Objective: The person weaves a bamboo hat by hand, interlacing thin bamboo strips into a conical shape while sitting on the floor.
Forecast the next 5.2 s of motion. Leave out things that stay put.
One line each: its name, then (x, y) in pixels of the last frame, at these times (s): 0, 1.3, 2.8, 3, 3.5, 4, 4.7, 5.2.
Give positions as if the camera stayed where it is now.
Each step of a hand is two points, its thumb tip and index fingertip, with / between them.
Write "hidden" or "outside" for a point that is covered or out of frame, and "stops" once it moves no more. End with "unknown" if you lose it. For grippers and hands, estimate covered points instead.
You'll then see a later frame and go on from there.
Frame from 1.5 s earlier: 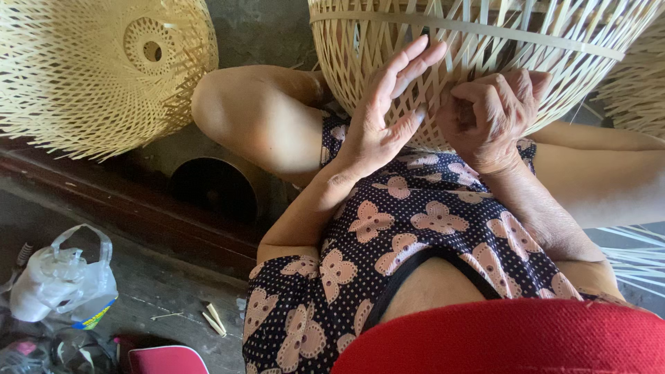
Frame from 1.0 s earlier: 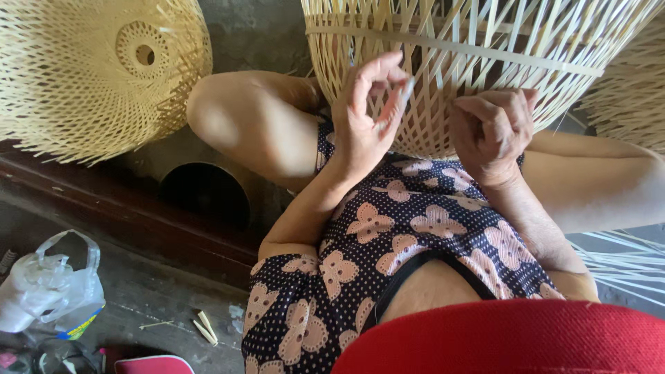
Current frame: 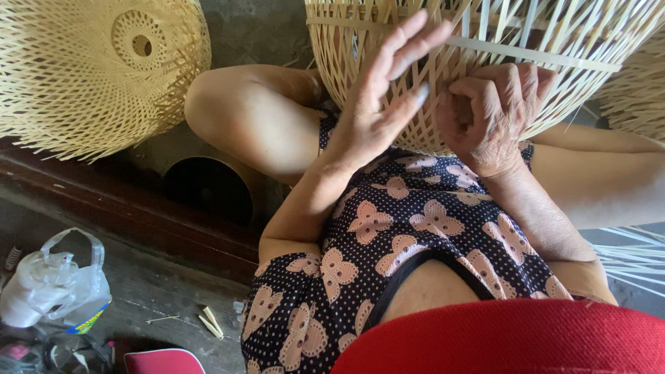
unfinished woven bamboo hat with a band: (462, 60) (448, 78) (497, 81) (502, 83) (501, 83) (496, 83) (492, 87) (477, 85)
left hand: (429, 84)/(413, 21) outside (494, 60)/(477, 54) (498, 71)/(489, 73) (493, 81)/(490, 78) (499, 83)/(492, 74) (495, 54)/(491, 38) (496, 42)/(489, 28)
right hand: (453, 90)/(461, 86) (586, 63)/(600, 43) (521, 60)/(553, 30) (490, 53)/(527, 25) (477, 63)/(484, 25) (479, 60)/(483, 32) (532, 74)/(523, 61) unknown

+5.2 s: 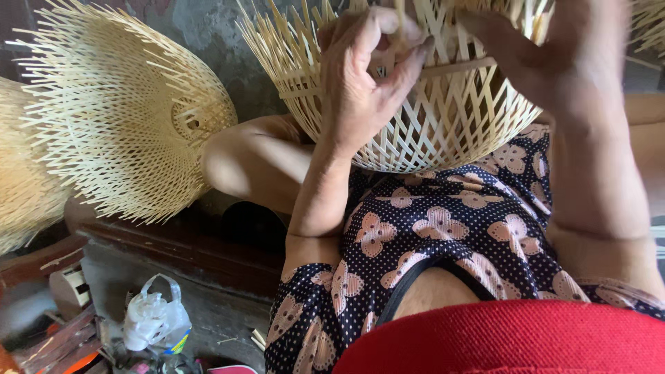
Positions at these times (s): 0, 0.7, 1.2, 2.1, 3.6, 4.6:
unfinished woven bamboo hat with a band: (416, 78) (417, 71) (415, 68) (409, 62) (398, 60) (402, 57)
left hand: (421, 36)/(406, 28) (417, 26)/(405, 18) (419, 19)/(400, 7) (383, 21)/outside (345, 8)/outside (380, 23)/(371, 17)

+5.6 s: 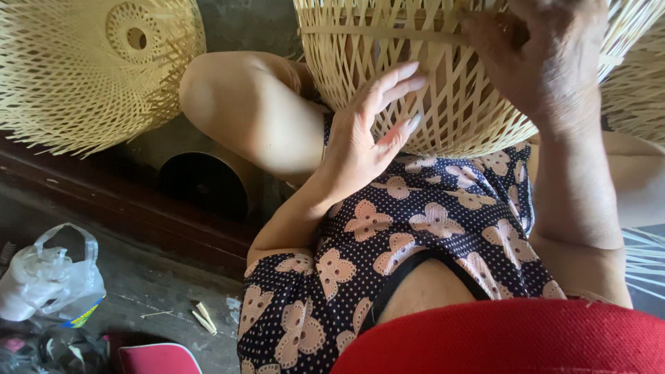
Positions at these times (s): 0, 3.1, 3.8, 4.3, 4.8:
unfinished woven bamboo hat with a band: (457, 64) (461, 58) (468, 57) (469, 55) (462, 70)
left hand: (418, 122)/(407, 70) outside (443, 25)/outside (429, 20)/outside outside
right hand: (478, 31)/(494, 13) (474, 17)/outside (461, 9)/outside (483, 29)/outside outside

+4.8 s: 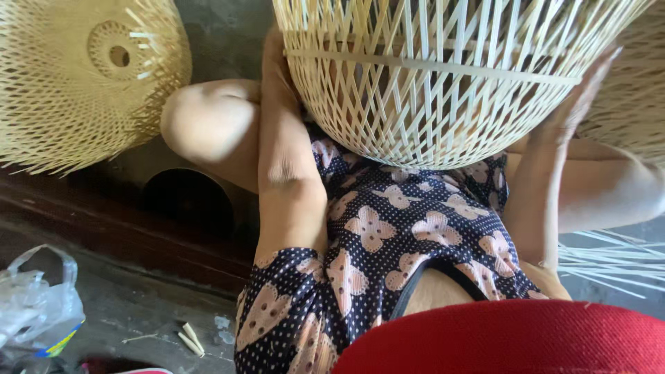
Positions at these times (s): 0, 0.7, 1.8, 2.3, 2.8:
left hand: outside outside (456, 43)/outside (446, 55)/(439, 45) (434, 54)/(437, 36)
right hand: (621, 65)/(633, 30) (570, 47)/(542, 34) (471, 51)/(480, 34) (441, 47)/(453, 44) (463, 50)/(482, 5)

